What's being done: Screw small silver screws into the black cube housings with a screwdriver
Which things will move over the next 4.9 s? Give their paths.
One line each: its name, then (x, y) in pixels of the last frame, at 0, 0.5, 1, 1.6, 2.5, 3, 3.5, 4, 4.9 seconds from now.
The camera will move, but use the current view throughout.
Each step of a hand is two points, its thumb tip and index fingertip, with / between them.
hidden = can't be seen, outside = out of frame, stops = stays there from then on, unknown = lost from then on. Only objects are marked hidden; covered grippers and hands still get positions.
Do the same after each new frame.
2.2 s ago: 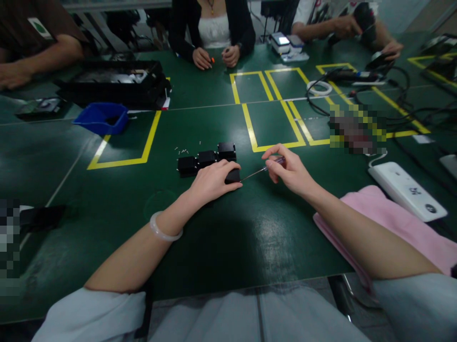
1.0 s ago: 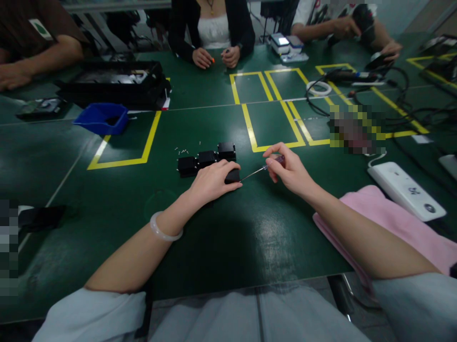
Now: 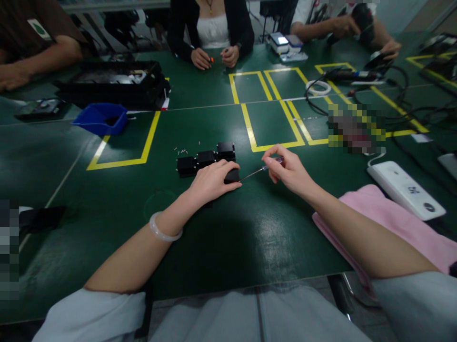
small purple-handled screwdriver: (266, 167) (265, 167) (265, 167) (265, 167) (266, 167) (265, 169) (254, 161) (244, 160) (253, 161)
left hand: (240, 184)/(238, 169) (240, 184)/(238, 169) (240, 184)/(238, 169) (240, 184)/(239, 168) (236, 185)/(236, 170) (240, 186)/(240, 172) (237, 187)/(235, 174) (239, 187)/(235, 174) (241, 181)/(237, 180)
right hand: (263, 159)/(266, 161) (262, 160)/(266, 163) (263, 159)/(266, 162) (264, 160)/(265, 159) (263, 161)/(265, 160) (262, 162)/(270, 164) (249, 162)/(244, 156) (237, 164)/(235, 159) (248, 166)/(241, 162)

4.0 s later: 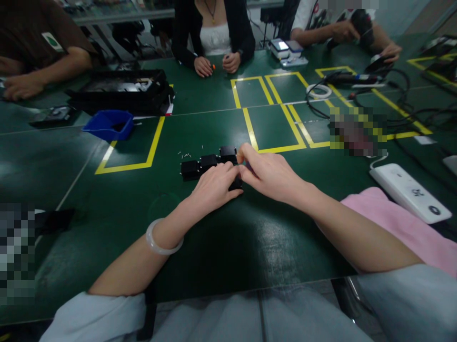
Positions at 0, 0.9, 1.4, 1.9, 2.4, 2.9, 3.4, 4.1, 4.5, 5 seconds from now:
small purple-handled screwdriver: (246, 164) (255, 165) (272, 129) (259, 148) (265, 156) (266, 160) (265, 161) (267, 163) (265, 167) (264, 168)
left hand: (242, 190)/(237, 177) (244, 184)/(240, 183) (197, 152)/(196, 152) (198, 148)/(198, 144) (231, 189)/(231, 170) (235, 193)/(233, 179) (235, 194)/(239, 179) (234, 174)/(240, 177) (238, 173)/(243, 176) (238, 172)/(243, 176)
right hand: (240, 168)/(237, 163) (250, 170)/(244, 166) (269, 121)/(270, 129) (256, 149)/(259, 146) (266, 151)/(265, 153) (270, 146)/(268, 155) (270, 148)/(267, 155) (267, 153)/(268, 161) (262, 161)/(264, 167) (261, 162)/(263, 168)

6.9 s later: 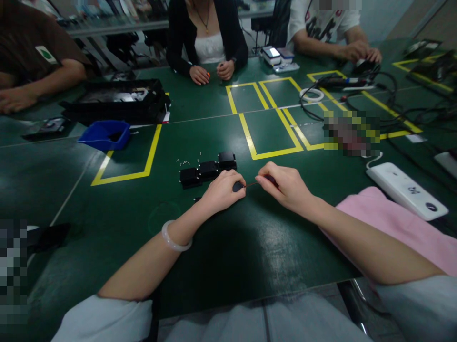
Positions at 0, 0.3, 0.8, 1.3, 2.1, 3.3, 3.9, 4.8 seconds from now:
left hand: (244, 189)/(245, 189) (244, 189)/(245, 188) (244, 190)/(245, 188) (243, 191)/(245, 189) (252, 195)/(245, 189) (252, 198)/(247, 190) (244, 196)/(247, 195) (243, 189)/(242, 189)

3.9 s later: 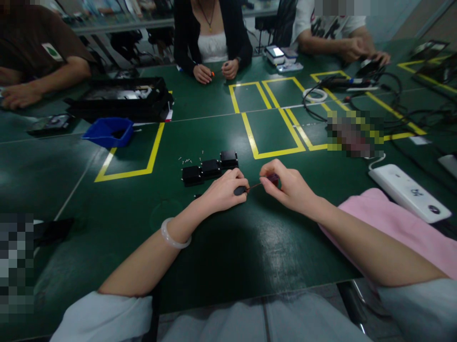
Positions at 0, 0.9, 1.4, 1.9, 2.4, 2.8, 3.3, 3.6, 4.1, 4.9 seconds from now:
right hand: (261, 181)/(261, 178) (261, 177)/(260, 175) (260, 177)/(262, 178) (261, 174)/(262, 174) (264, 173)/(262, 170) (264, 172)/(262, 167) (261, 173)/(262, 169) stops

